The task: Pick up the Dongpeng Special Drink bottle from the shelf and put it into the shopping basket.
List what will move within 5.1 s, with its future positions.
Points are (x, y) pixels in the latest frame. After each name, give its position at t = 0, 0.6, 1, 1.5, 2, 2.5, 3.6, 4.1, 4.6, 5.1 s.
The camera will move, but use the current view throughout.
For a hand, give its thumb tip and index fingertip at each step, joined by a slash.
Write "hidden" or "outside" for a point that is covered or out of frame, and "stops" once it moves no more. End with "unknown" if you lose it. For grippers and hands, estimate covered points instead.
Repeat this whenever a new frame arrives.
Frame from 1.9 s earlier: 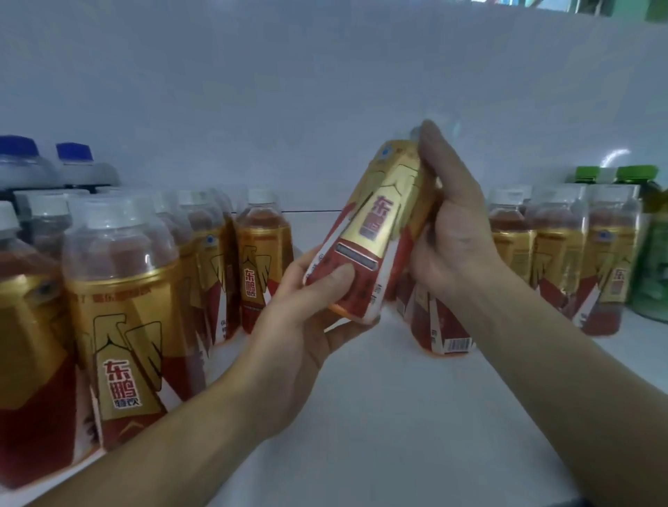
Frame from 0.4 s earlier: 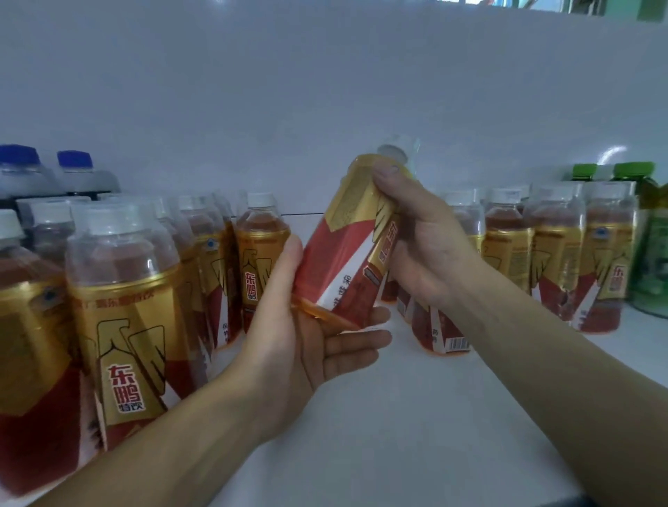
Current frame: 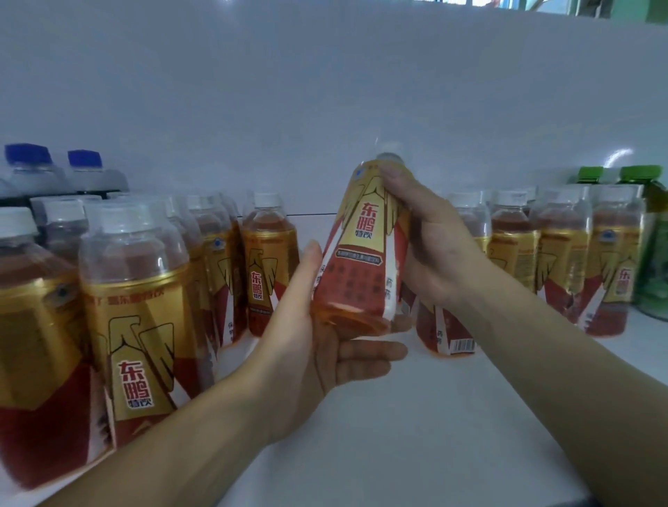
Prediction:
gold and red Dongpeng bottle with clear cover: (365, 243) (376, 238) (364, 239) (365, 248) hidden hidden hidden (338, 306) hidden (394, 306)
left hand: (320, 247)/(392, 284) (360, 244)/(366, 258) (327, 242)/(374, 263) (347, 249)/(371, 256) (383, 275)/(353, 231) (364, 284)/(329, 209) (404, 313)/(369, 237) (357, 288)/(382, 251) (377, 300)/(390, 248) (367, 312)/(384, 251)
right hand: (372, 174)/(359, 177) (355, 186)/(372, 169) (361, 173)/(360, 187) (360, 183)/(360, 191) (361, 177)/(362, 165) (309, 292)/(341, 147) (375, 169)/(352, 202) (382, 171)/(355, 200) (397, 166)/(356, 197) (392, 170)/(356, 201)

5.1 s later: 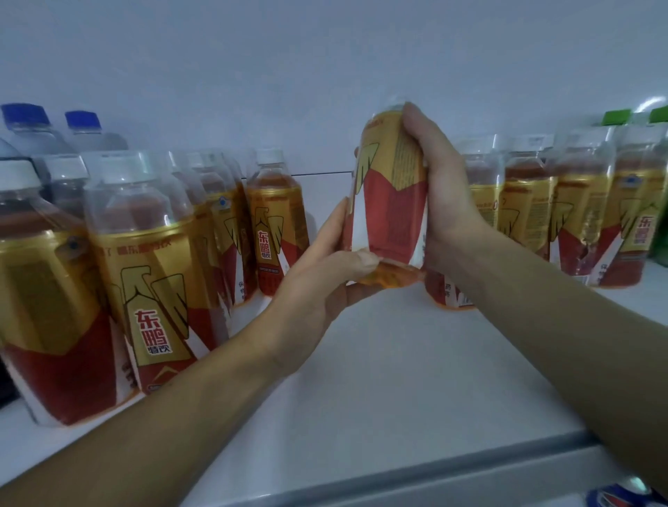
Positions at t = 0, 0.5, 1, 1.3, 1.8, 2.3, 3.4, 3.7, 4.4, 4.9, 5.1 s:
gold and red Dongpeng bottle with clear cover: (390, 194) hidden hidden outside outside outside outside hidden hidden hidden hidden
gold and red Dongpeng bottle with clear cover: (467, 226) (467, 226) (467, 226) (467, 226) (467, 226) (467, 226) (467, 226) (467, 226) (467, 226) (408, 243) (398, 235)
left hand: (374, 262)/(390, 202) outside/(563, 181) unknown
right hand: (398, 115)/(361, 152) (613, 65)/(563, 53) unknown

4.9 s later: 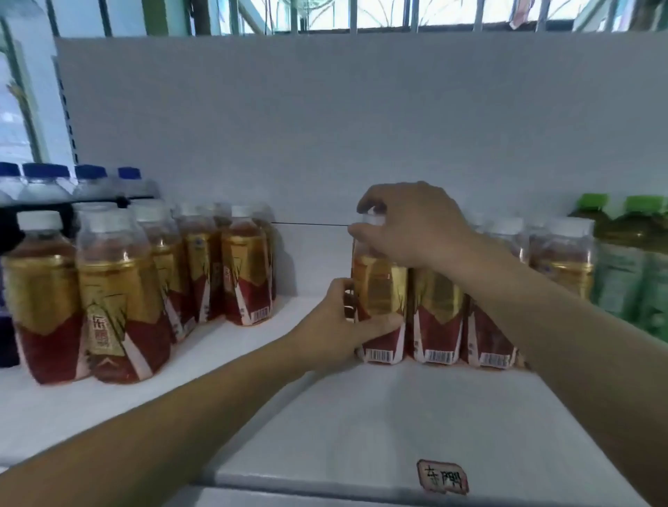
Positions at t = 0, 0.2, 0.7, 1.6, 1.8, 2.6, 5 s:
gold and red Dongpeng bottle with clear cover: (380, 293) (346, 283) (308, 286) (299, 288) (308, 288) (299, 279) (297, 294)
left hand: (402, 304)/(369, 278) (358, 297)/(342, 273) (290, 274)/(313, 276) (271, 268)/(319, 302) (267, 282)/(294, 288) (273, 252)/(304, 275) (252, 260)/(334, 295)
right hand: (348, 219)/(354, 206) (304, 209)/(316, 196) (304, 208)/(309, 231) (307, 219)/(299, 235) (291, 223)/(321, 225) (293, 235)/(325, 206) (305, 214)/(288, 249)

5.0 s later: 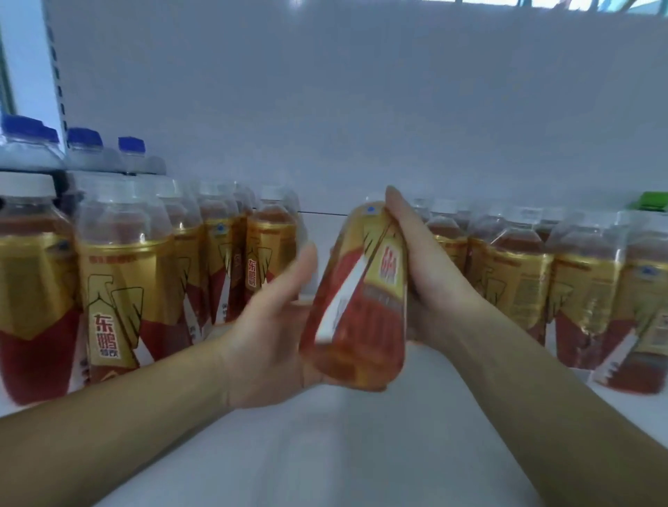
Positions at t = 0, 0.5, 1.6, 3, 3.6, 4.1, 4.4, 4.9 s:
gold and red Dongpeng bottle with clear cover: (362, 293) (343, 269) (285, 291) (231, 271) stops
gold and red Dongpeng bottle with white cap: (445, 251) (445, 251) (445, 251) (424, 274) (384, 293) (393, 293) (406, 276) (422, 262)
left hand: (334, 244)/(402, 295) (366, 311)/(341, 250) (197, 198)/(213, 195) (399, 314)/(391, 268) (412, 320)/(397, 276) (419, 342)/(391, 290) (391, 284)/(389, 284) (412, 269)/(405, 272)
right hand: (373, 195)/(337, 239) (303, 313)/(326, 200) (262, 319)/(281, 293) (401, 197)/(411, 193) (395, 222)/(387, 198) (371, 259)/(389, 210) (390, 221)/(398, 212) (419, 187)/(427, 197)

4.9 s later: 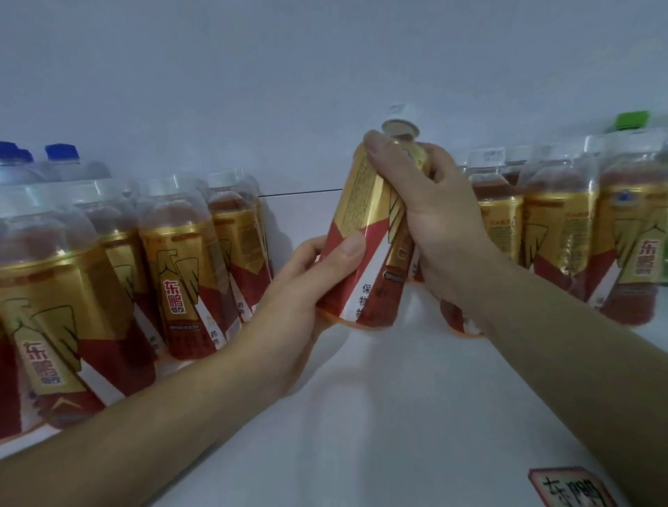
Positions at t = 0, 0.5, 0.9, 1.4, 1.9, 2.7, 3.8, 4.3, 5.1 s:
gold and red Dongpeng bottle with white cap: (374, 225) (355, 237) (370, 242) (360, 247) (354, 247) (347, 242) (332, 262) (336, 255) (343, 244)
left hand: (366, 235)/(369, 239) (331, 234)/(378, 254) (335, 233)/(381, 242) (330, 228)/(382, 248) (351, 233)/(375, 253) (309, 215)/(366, 239) unknown
right hand: (362, 142)/(380, 154) (356, 148)/(361, 169) (364, 152)/(374, 163) (342, 156)/(354, 169) (342, 163)/(352, 170) (336, 174)/(366, 156) (308, 213)/(317, 176) unknown

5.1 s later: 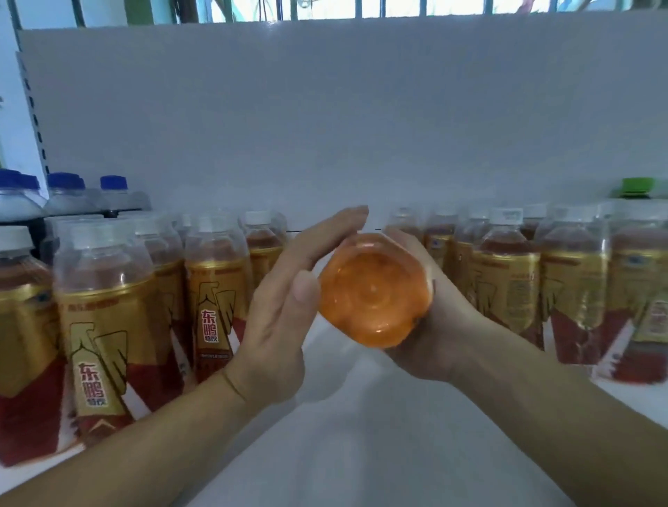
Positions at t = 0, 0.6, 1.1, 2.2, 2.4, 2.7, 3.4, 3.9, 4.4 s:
gold and red Dongpeng bottle with white cap: (375, 290) (358, 318) (310, 319) (190, 352) (192, 325) stops
gold and red Dongpeng bottle with clear cover: (404, 230) (404, 230) (404, 230) (404, 230) (404, 230) (398, 268) (386, 295) (392, 319) (417, 317)
left hand: (316, 252)/(353, 214) (360, 263)/(380, 277) (241, 173)/(264, 169) (213, 230)/(222, 181) (344, 277)/(342, 246) (389, 321)/(371, 291) (415, 331)/(373, 282) (427, 366)/(409, 304) (423, 326)/(430, 313)
right hand: (377, 232)/(341, 267) (352, 245)/(333, 268) (253, 358)/(286, 268) (226, 356)/(226, 301) (359, 229)/(353, 203) (380, 234)/(386, 212) (343, 220)/(362, 205) (370, 231)/(370, 235) (388, 215)/(380, 235)

